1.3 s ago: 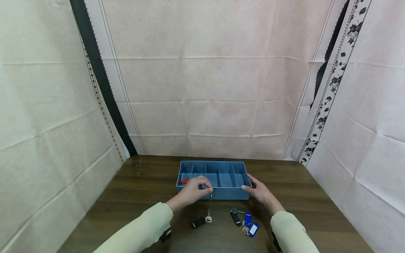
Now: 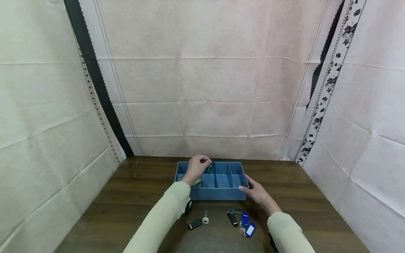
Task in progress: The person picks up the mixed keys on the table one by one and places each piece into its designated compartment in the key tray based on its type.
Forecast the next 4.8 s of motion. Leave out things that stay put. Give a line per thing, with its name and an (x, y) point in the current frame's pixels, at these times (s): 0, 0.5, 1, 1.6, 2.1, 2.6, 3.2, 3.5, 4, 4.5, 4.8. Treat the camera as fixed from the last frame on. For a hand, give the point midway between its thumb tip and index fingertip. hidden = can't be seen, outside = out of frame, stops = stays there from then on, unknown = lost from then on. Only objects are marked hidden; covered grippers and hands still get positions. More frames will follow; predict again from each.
key with green tag: (209, 169) (210, 182) stops
left hand: (210, 162) (209, 161) (207, 163) (204, 165) (202, 170) (201, 178) (194, 182) (190, 182) (187, 178) stops

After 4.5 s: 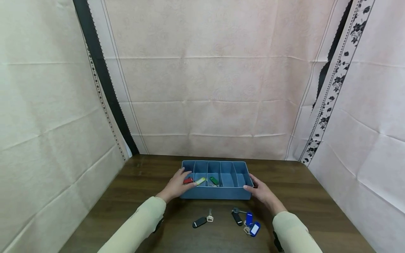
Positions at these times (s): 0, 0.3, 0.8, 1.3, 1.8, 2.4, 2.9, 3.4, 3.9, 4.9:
key with black tag: (201, 221) (201, 221) (201, 221) (201, 221) (201, 221) (201, 221) (201, 221) (201, 222) (201, 222) (208, 215)
right hand: (246, 180) (246, 180) (245, 179) (251, 172) (237, 178) (217, 200) (210, 214) (206, 218) (206, 221) (208, 206)

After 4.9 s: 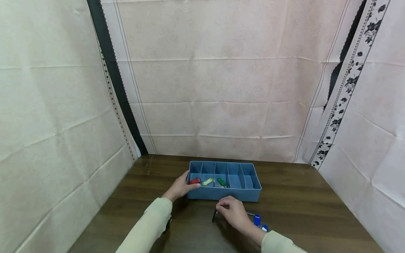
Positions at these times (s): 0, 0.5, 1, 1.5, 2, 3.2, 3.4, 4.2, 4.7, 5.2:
key with black tag: (215, 215) (225, 195) (237, 177) (239, 170) (237, 169) (233, 187) stops
right hand: (215, 207) (225, 188) (238, 169) (240, 160) (238, 161) (242, 169) (244, 170) (247, 178) (245, 196) (242, 210)

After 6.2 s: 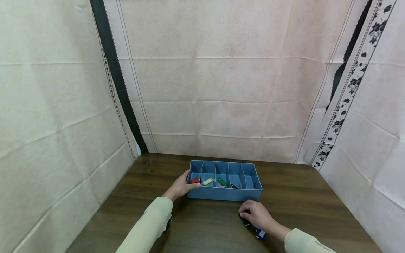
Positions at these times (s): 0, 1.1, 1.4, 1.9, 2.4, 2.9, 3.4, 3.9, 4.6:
key with black tag: (244, 220) (238, 210) (237, 206) (238, 196) (240, 182) (241, 175) (238, 173) (239, 173) (236, 182)
right hand: (238, 213) (237, 203) (237, 198) (238, 188) (241, 174) (242, 167) (240, 165) stops

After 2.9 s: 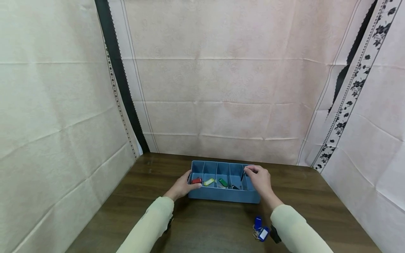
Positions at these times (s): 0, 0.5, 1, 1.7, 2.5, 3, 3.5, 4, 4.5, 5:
right hand: (244, 168) (242, 166) (241, 166) (241, 167) (245, 173) (249, 180) (255, 202) (256, 228) (257, 236) (257, 238)

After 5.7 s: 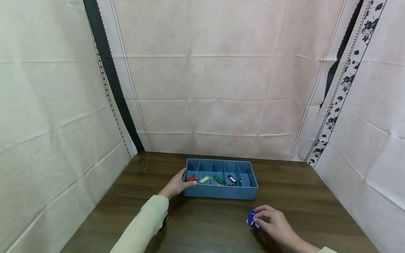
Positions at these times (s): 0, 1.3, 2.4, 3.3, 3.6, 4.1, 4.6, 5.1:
key with blue labeled tag: (256, 224) (252, 178) (248, 170) (245, 184) stops
right hand: (252, 220) (252, 168) (248, 161) (256, 165) (257, 167) (260, 173) (262, 184) (258, 197)

